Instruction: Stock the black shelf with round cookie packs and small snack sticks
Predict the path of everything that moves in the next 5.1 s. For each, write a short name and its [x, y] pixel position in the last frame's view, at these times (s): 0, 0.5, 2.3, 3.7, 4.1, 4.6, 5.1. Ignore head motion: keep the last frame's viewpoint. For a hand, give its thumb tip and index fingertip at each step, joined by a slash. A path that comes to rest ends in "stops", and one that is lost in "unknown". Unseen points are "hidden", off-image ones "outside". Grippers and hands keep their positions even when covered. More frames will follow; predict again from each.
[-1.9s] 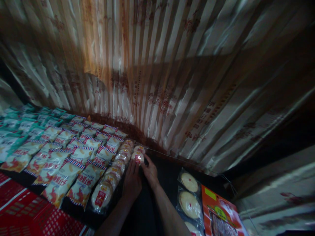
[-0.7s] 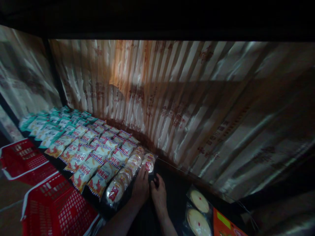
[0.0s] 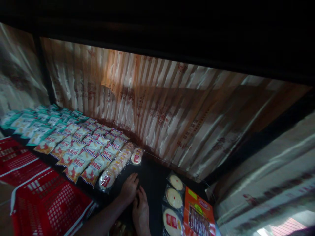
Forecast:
left hand: [133, 184]/[139, 180] [133, 205]/[139, 199] outside [126, 229]/[127, 230] [122, 234]/[123, 231] outside outside
right hand: [138, 198]/[135, 190] [139, 222]/[133, 214] outside [126, 234]/[121, 234] outside/[122, 235] unknown

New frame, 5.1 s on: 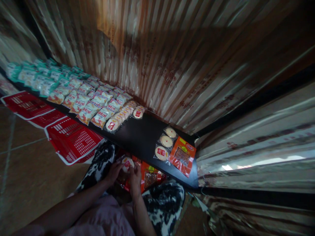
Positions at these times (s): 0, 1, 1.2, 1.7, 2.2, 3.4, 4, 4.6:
round cookie pack with red label: [127, 165] [127, 168] [126, 168] [124, 168] [122, 167] [125, 167] [128, 157] [131, 143]
right hand: [132, 166]/[132, 162] [130, 172]/[131, 165] [128, 173]/[130, 165] [123, 176]/[125, 166] [126, 174]/[124, 169] [124, 171]/[126, 166] [133, 161]/[134, 157] [136, 147]/[136, 144]

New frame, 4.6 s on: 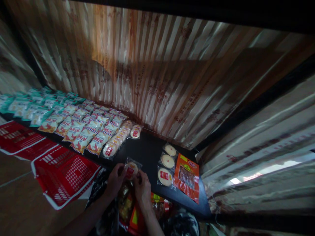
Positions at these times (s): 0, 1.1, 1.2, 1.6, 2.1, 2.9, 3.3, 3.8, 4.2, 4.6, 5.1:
round cookie pack with red label: [130, 170] [134, 149] [134, 148] [135, 143] [136, 137] stops
left hand: [127, 169]/[125, 168] [128, 156]/[130, 149] [129, 155]/[131, 149] [130, 152]/[133, 145] [132, 147]/[134, 140] [133, 147]/[135, 140] [134, 148]/[135, 139] [135, 149]/[136, 139] [135, 148]/[136, 140] [133, 148]/[135, 140] [132, 158]/[136, 153]
right hand: [136, 175]/[136, 171] [138, 154]/[140, 150] [138, 152]/[140, 148] [139, 146]/[140, 143] [139, 142]/[140, 138] [139, 140]/[140, 137] [139, 140]/[140, 137] [138, 139]/[140, 137] [139, 141]/[142, 137] [139, 149]/[140, 144] [138, 162]/[135, 156]

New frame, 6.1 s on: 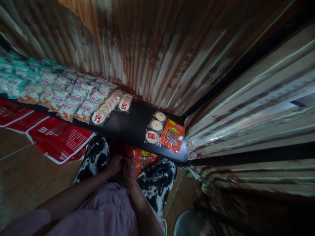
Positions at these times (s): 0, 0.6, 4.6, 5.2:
left hand: [120, 162]/[124, 159] [121, 159]/[124, 155] [127, 153]/[128, 152] [123, 146]/[123, 149]
right hand: [127, 164]/[123, 159] [122, 165]/[123, 156] [125, 160]/[127, 154] [129, 158]/[129, 154]

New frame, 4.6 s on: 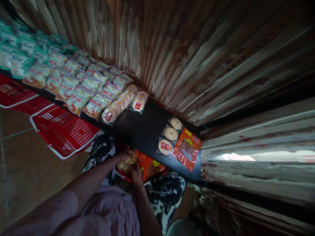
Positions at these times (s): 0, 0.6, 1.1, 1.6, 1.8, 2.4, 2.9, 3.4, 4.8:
round cookie pack with red label: [130, 161] [130, 158] [131, 160] [132, 166] [132, 168] stops
left hand: [133, 156]/[133, 155] [130, 150]/[129, 152] [130, 159]/[131, 154] [126, 172]/[131, 167] [126, 174]/[131, 169] [130, 172]/[133, 167] [130, 178]/[135, 168] [130, 168]/[133, 159] [127, 158]/[131, 155]
right hand: [131, 165]/[133, 158] [135, 164]/[135, 158] [139, 164]/[138, 157] [137, 170]/[138, 162] [138, 171]/[137, 163] [137, 169]/[138, 162] [138, 169]/[137, 162] [141, 167]/[140, 161] [139, 172]/[137, 164]

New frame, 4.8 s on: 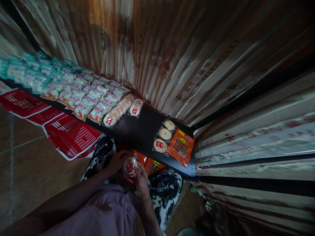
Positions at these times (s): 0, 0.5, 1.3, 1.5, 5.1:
round cookie pack with red label: [130, 166] [134, 160] [135, 155] [134, 155] [127, 149]
left hand: [126, 156]/[129, 154] [127, 153]/[128, 151] [130, 154]/[132, 149] [130, 155]/[132, 150] [125, 149]/[125, 144]
right hand: [137, 167]/[135, 162] [140, 163]/[140, 158] [140, 158]/[142, 154] [138, 158]/[140, 154] [133, 153]/[132, 150]

